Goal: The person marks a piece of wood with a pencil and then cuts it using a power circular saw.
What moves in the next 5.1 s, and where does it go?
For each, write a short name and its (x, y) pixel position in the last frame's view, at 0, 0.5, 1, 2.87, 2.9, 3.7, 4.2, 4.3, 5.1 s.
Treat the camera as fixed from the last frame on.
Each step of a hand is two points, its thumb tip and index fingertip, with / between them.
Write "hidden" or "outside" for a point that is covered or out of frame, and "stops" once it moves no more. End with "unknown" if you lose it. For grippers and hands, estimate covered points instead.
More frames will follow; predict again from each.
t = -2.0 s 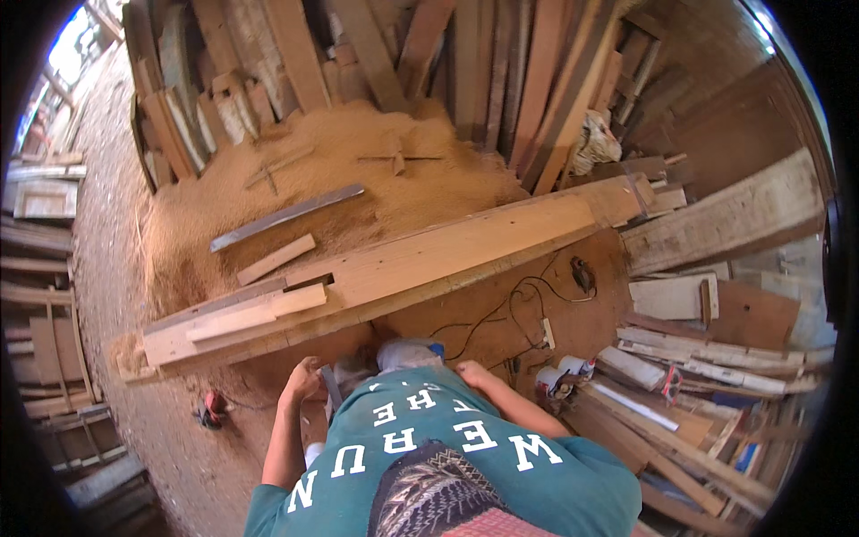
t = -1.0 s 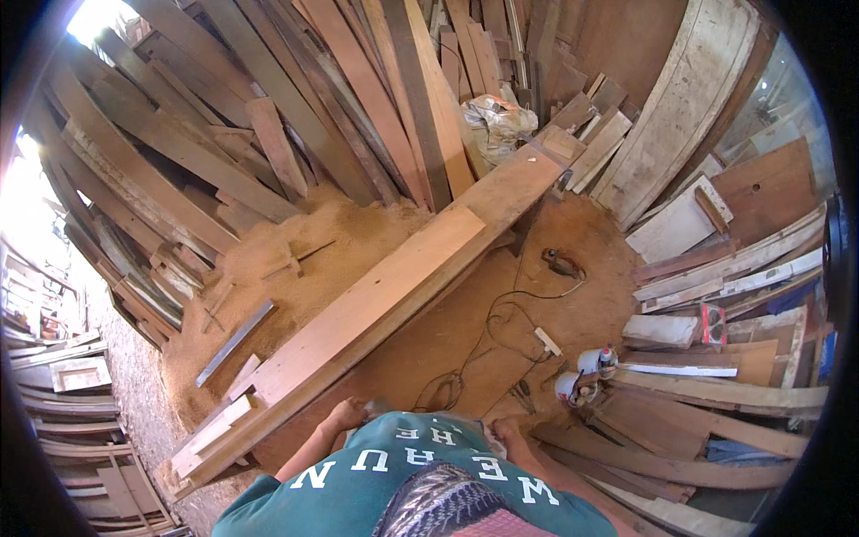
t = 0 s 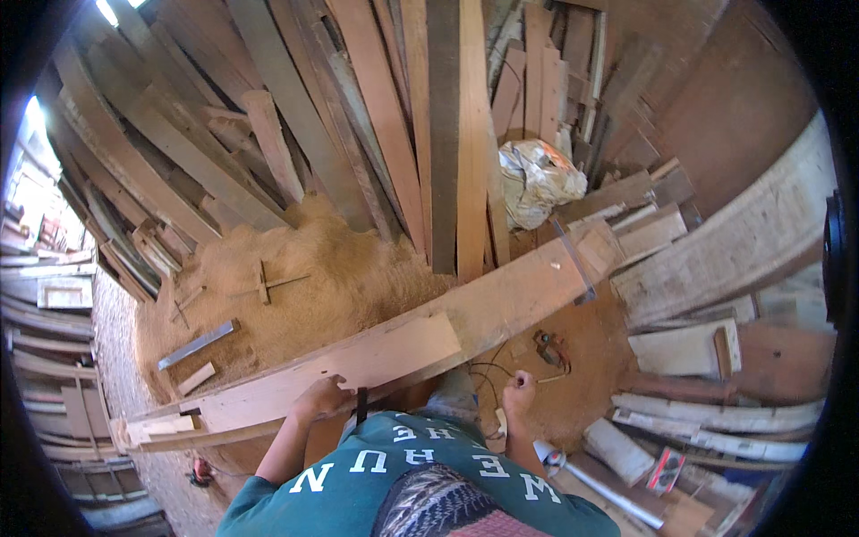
weathered gray plank with a slot: hidden (359, 104) (359, 104) (359, 104) (359, 104) (359, 104) (357, 83) (342, 90) (322, 93)
left hand: (351, 394)/(341, 381) (409, 365)/(393, 357) (375, 341)/(353, 338) (388, 338)/(368, 333) (388, 339)/(367, 332) (366, 334)/(347, 331) (368, 333)/(350, 329) (367, 333)/(350, 329) (363, 341)/(349, 337)
right hand: (513, 380)/(515, 375) (514, 222)/(514, 211) (432, 178)/(432, 165) (408, 238)/(405, 225) (402, 226)/(399, 213) (332, 57)/(334, 34) (333, 52)/(349, 40) (317, 61)/(332, 48) (278, 98)/(287, 84)

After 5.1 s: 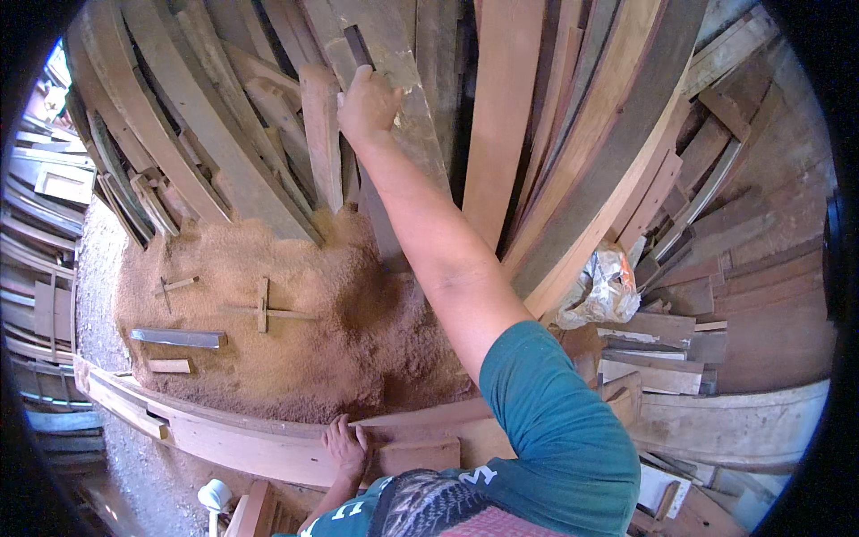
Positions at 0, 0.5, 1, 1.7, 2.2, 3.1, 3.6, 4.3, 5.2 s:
pale wooden stick: (118, 401) (118, 401) (118, 401) (118, 401) (124, 407) (370, 190) (382, 81) (352, 72) (382, 109)
weathered gray plank with a slot: (408, 114) (412, 115) (406, 144) stops
left hand: (359, 428)/(345, 416) (359, 426)/(345, 415) (365, 423)/(349, 413) (170, 401)/(161, 405) (132, 407)/(137, 415) (284, 420)/(267, 395) (318, 532)/(308, 530) (298, 522)/(284, 518) (313, 518)/(300, 513)
right hand: (342, 97)/(362, 80) (351, 103)/(370, 84) (435, 266)/(447, 245) (454, 376)/(461, 363) (391, 377)/(396, 363) (372, 240)/(386, 230) (387, 126)/(401, 112) (373, 121)/(380, 106) (387, 152)/(400, 143)

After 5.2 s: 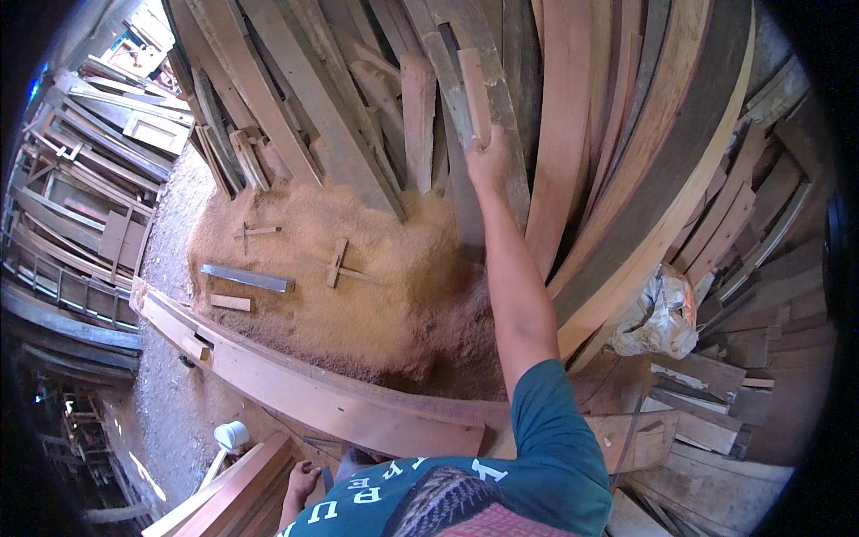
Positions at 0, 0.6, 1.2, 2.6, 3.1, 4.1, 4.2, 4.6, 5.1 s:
pale wooden stick: (475, 99) (443, 248) (313, 309) (303, 320) stops
left hand: (319, 469)/(309, 462) (334, 459)/(325, 451) (343, 487)/(341, 487) (300, 474)/(301, 469) unknown
right hand: (475, 135)/(487, 129) (443, 265)/(447, 259) (318, 338)/(318, 323) (338, 445)/(336, 433) (412, 489)/(417, 480) (434, 529)/(436, 529) (453, 519)/(454, 520) (540, 474)/(547, 475) (550, 456)/(554, 461)

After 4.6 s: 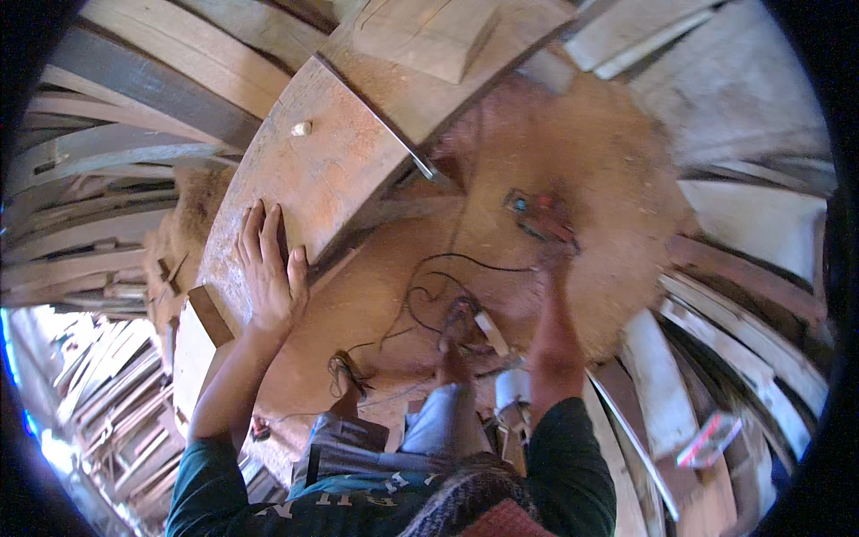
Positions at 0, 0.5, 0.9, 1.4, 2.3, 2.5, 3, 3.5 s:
orange electric planer with blue knob: (541, 219) (528, 230) (419, 335) (259, 447) (181, 390) stops
left hand: (298, 247)/(273, 205) (299, 260)/(269, 214) (322, 247)/(290, 208) (243, 456)/(229, 447) (210, 446)/(208, 442) (206, 439)/(204, 438) (226, 447)/(226, 444) (219, 445)/(221, 442)
right hand: (539, 252)/(555, 245) (520, 220)/(540, 219) (408, 349)/(424, 330) (265, 468)/(265, 452) (178, 404)/(179, 388) (158, 394)/(160, 379) (201, 364)/(193, 354) (185, 378)/(190, 374)

